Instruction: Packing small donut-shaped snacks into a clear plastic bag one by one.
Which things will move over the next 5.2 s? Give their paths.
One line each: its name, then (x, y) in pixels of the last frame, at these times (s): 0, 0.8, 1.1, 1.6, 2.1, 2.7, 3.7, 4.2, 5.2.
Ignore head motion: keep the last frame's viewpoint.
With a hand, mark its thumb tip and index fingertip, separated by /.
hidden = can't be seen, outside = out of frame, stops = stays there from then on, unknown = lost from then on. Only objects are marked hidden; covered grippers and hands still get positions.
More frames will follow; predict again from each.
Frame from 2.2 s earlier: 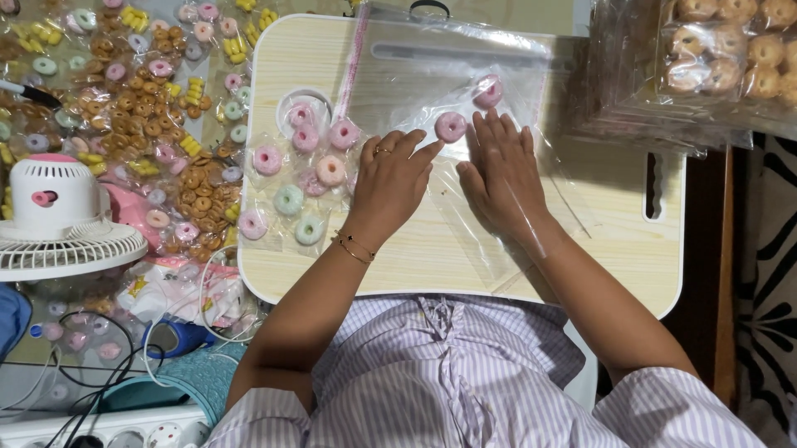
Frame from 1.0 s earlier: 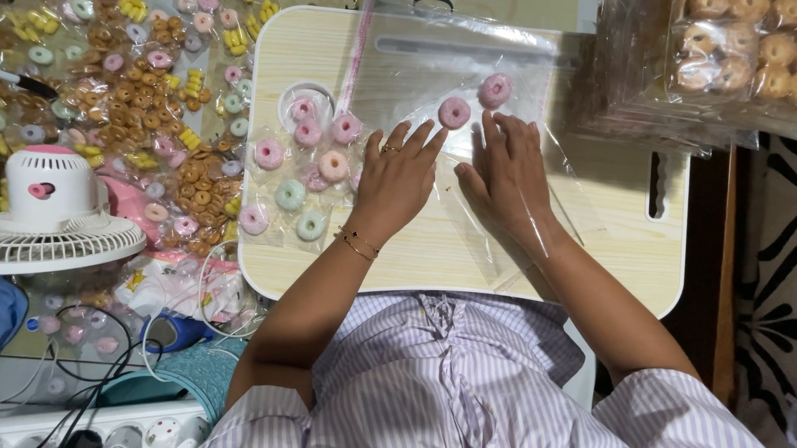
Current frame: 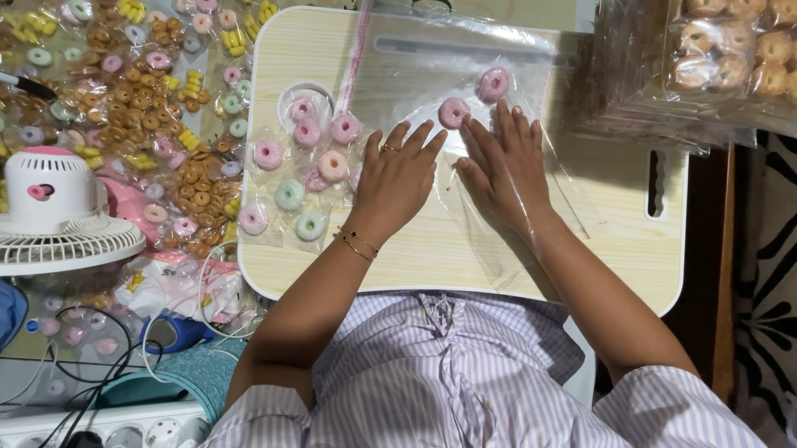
wrapped pink donut snack: (345, 128) (345, 128) (345, 128) (345, 128) (349, 135) (355, 139) (475, 151) (491, 172) (479, 170)
left hand: (430, 165)/(442, 138) (431, 164)/(441, 142) (418, 139)/(427, 130) (347, 119)/(308, 84) (361, 133)/(353, 125) (373, 147)/(357, 122) (450, 130)/(472, 119) (495, 178)/(492, 143) (464, 146)/(471, 143)
right hand: (460, 159)/(468, 119) (610, 244)/(591, 228) (623, 191)/(615, 199) (620, 186)/(614, 195) (619, 186)/(611, 195) (620, 187)/(612, 196) (570, 166)/(563, 141) (514, 165)/(510, 162) (501, 173)/(502, 177)

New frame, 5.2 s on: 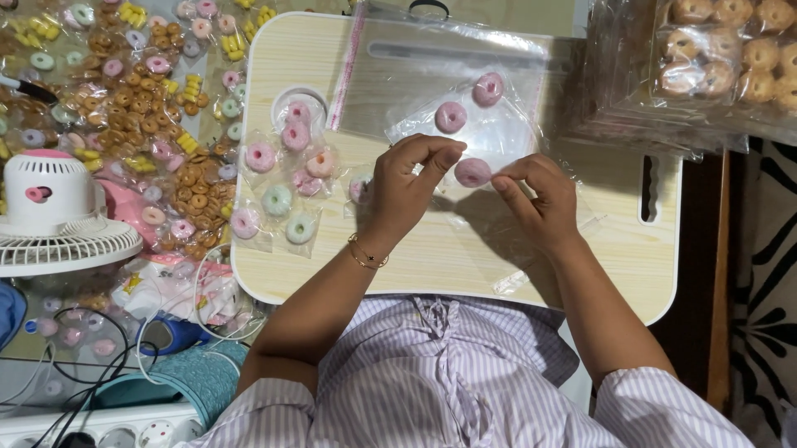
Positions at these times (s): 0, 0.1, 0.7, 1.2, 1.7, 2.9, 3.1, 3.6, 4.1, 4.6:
wrapped pink donut snack: (472, 172) (475, 172) (486, 178) (492, 180) (625, 188) (598, 226) (609, 229) (576, 269) (549, 283) (560, 273)
left hand: (456, 148)/(463, 145) (461, 153)/(465, 142) (490, 190)/(481, 176) (495, 195)/(490, 170) (475, 172)/(482, 151) (508, 278)/(495, 268) (508, 269)/(494, 267) (504, 279)/(510, 263) (467, 268)/(482, 280) (485, 275)/(501, 278)
right hand: (495, 175)/(496, 179) (498, 175)/(497, 179) (489, 193)/(493, 174) (497, 190)/(500, 178) (635, 200)/(634, 195) (597, 245)/(603, 217) (611, 245)/(621, 226) (589, 280)/(589, 258) (565, 292)/(557, 279) (579, 277)/(575, 269)

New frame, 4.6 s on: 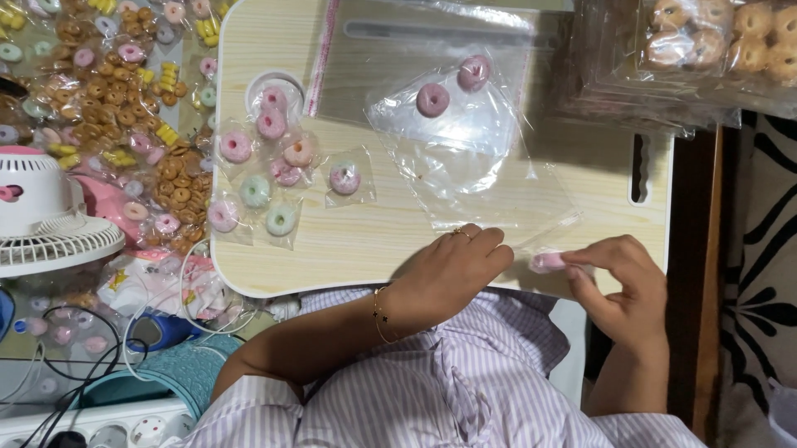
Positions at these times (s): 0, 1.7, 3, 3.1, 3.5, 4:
wrapped pink donut snack: (549, 261) (560, 218) (578, 208) (579, 208) (579, 207) (544, 238)
left hand: (473, 265)/(490, 268) outside (487, 255)/(476, 251) (487, 257)/(477, 251) (482, 247)/(472, 255) (480, 244)/(477, 249)
right hand: (568, 265)/(565, 257) (575, 217)/(577, 208) (597, 209)/(603, 205) (597, 209)/(605, 205) (597, 209)/(603, 204) (552, 251)/(556, 247)

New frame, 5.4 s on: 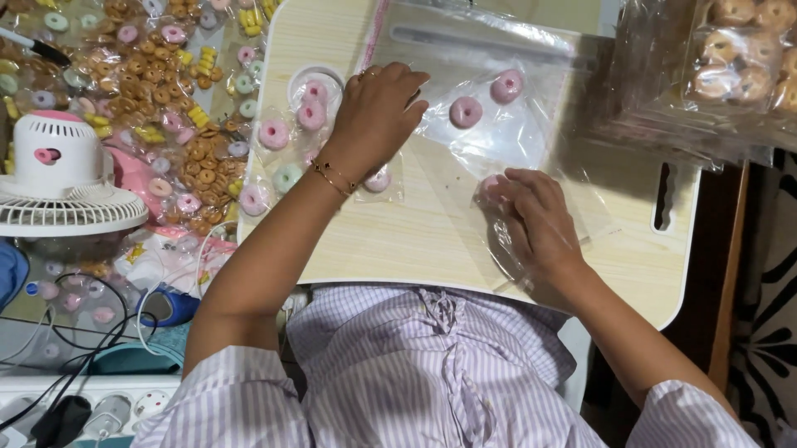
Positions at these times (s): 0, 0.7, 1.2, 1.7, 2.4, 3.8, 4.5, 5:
wrapped pink donut snack: (494, 189) (459, 169) (447, 154) (439, 149) (432, 135) (424, 121) (435, 133) (443, 142)
left hand: (422, 105)/(427, 80) (423, 113)/(427, 111) (418, 112)/(427, 111) (421, 110)/(427, 109) (431, 115)/(433, 101) (436, 126)/(436, 101) (437, 120)/(457, 101) (449, 132)/(458, 115)
right hand: (506, 207)/(496, 187) (469, 176)/(455, 164) (459, 165)/(455, 162) (454, 172)/(452, 167) (460, 164)/(432, 151) (454, 175)/(446, 156) (464, 160)/(466, 132) (486, 172)/(479, 124)

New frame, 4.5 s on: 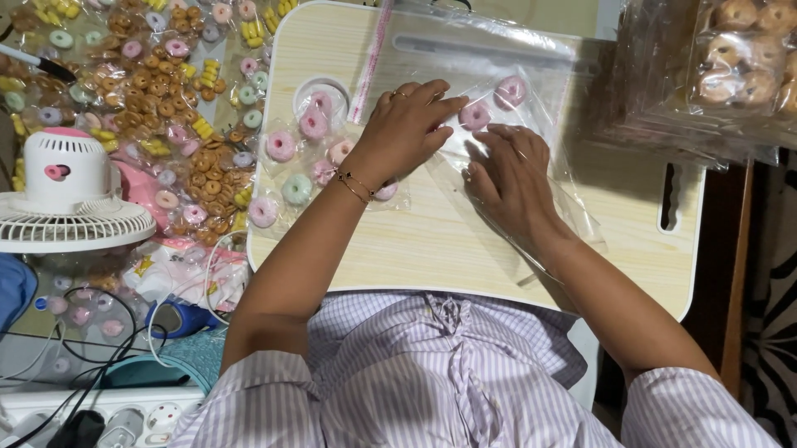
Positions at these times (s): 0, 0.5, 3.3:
left hand: (445, 126)/(464, 107) (457, 137)/(465, 120) (473, 88)/(479, 43)
right hand: (473, 165)/(474, 138) (495, 176)/(486, 129) unknown

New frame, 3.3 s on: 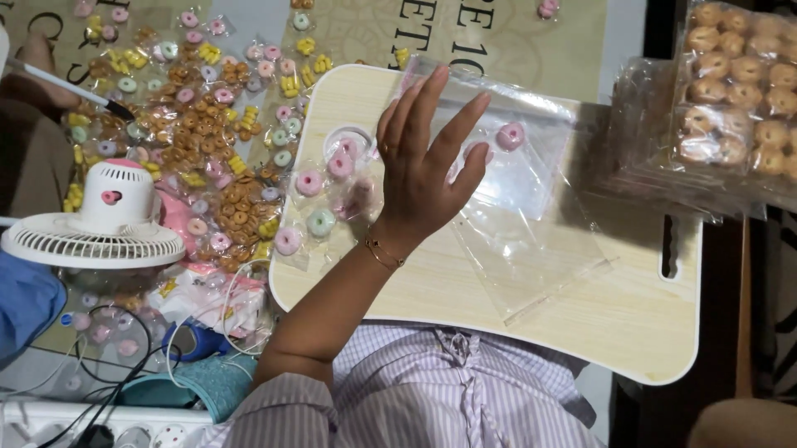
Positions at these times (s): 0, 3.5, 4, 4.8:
left hand: (480, 139)/(485, 104) (577, 366)/(591, 386) (394, 207)/(390, 176) (282, 240)/(272, 254)

